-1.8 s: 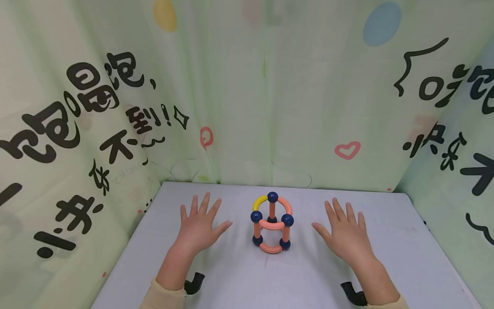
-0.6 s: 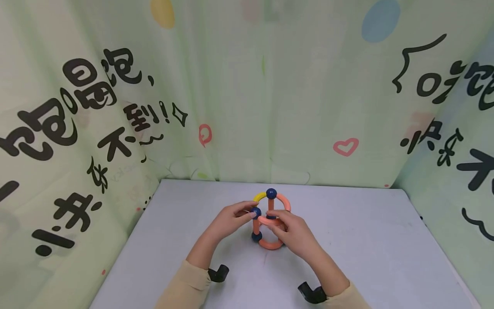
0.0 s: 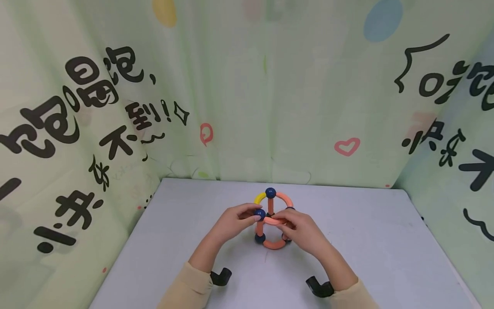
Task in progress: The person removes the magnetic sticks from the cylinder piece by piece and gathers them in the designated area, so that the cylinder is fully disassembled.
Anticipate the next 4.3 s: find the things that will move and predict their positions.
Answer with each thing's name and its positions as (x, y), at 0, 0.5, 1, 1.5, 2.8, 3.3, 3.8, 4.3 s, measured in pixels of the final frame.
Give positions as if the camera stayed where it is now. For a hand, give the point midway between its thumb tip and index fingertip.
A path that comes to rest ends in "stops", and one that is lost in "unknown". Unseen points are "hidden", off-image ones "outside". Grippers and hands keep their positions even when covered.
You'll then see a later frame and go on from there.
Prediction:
right hand: (279, 222) (286, 219) (281, 221) (281, 220) (282, 223) (290, 217) (303, 209) (301, 212)

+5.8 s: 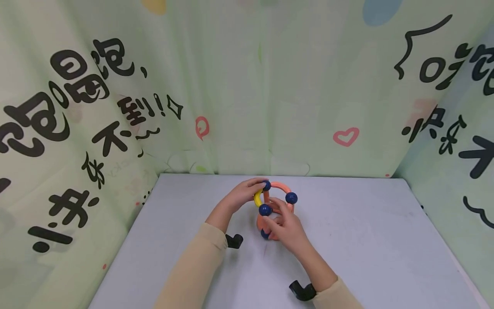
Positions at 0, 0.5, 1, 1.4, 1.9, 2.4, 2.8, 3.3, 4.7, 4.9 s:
dark blue magnetic ball: (265, 209) (265, 210) (271, 213) (278, 215) (288, 213) (290, 212) stops
straight pink magnetic stick: (266, 223) (265, 223) (272, 227) (279, 229) (288, 227) stops
curved yellow magnetic stick: (257, 197) (257, 198) (258, 203) (262, 209) (269, 214) (272, 216) stops
left hand: (274, 182) (274, 185) (270, 186) (267, 192) (267, 198) (268, 198) (271, 198) (284, 217) stops
right hand: (271, 207) (269, 209) (274, 211) (281, 213) (290, 211) stops

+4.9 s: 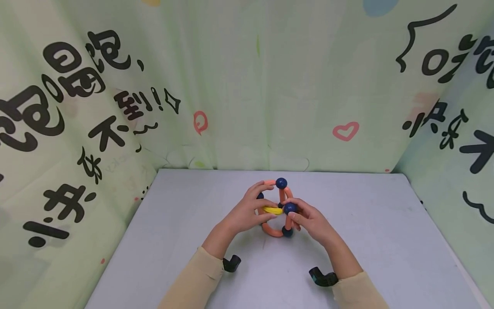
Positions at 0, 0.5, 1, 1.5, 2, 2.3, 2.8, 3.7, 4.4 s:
dark blue magnetic ball: (290, 209) (289, 208) (289, 206) (290, 206) (294, 202) (304, 197) (313, 200) (314, 204) (314, 204)
curved yellow magnetic stick: (272, 210) (263, 219) (262, 214) stops
left hand: (282, 212) (278, 203) (273, 192) stops
right hand: (292, 207) (290, 207) (290, 204) (291, 203) (295, 200) (304, 194) (316, 197) (318, 201) (321, 198)

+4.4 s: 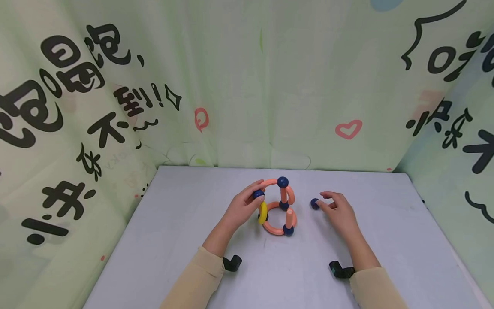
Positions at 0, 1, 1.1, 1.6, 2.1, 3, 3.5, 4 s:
straight pink magnetic stick: (289, 219) (289, 218) (289, 218) (289, 218) (290, 218) (309, 206) (327, 198) (329, 208)
right hand: (323, 197) (291, 218) (290, 219) (290, 221) (291, 221) (309, 208) (331, 195) (332, 205)

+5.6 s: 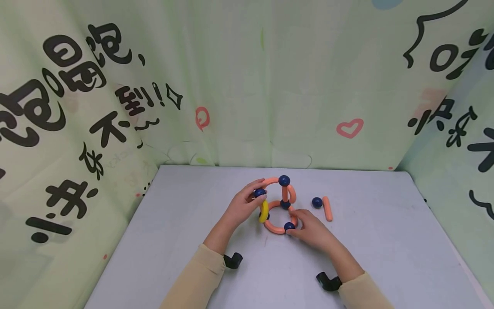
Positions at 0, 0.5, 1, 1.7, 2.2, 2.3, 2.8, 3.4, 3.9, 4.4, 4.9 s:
curved yellow magnetic stick: (265, 211) (268, 216) (278, 223) (284, 227) (284, 226) (284, 227) (284, 227) (287, 226) (301, 217) (332, 213) (342, 216)
left hand: (274, 189) (275, 195) (277, 204) (279, 208) stops
right hand: (293, 219) (294, 224) (297, 224) (298, 225) (298, 216) (296, 214) (281, 217) (282, 216) (299, 208) (331, 196) (341, 202)

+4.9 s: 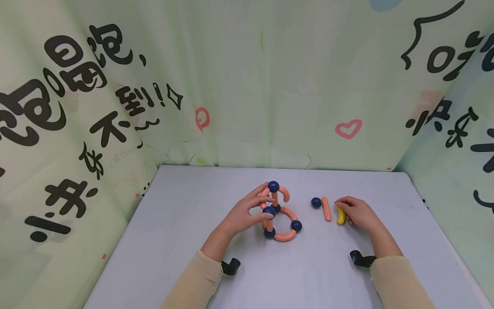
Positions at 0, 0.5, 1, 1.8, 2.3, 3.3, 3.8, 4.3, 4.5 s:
left hand: (279, 207) (279, 207) (280, 207) (281, 206) (278, 198) (273, 193) stops
right hand: (340, 202) (339, 198) (313, 186) (282, 182) stops

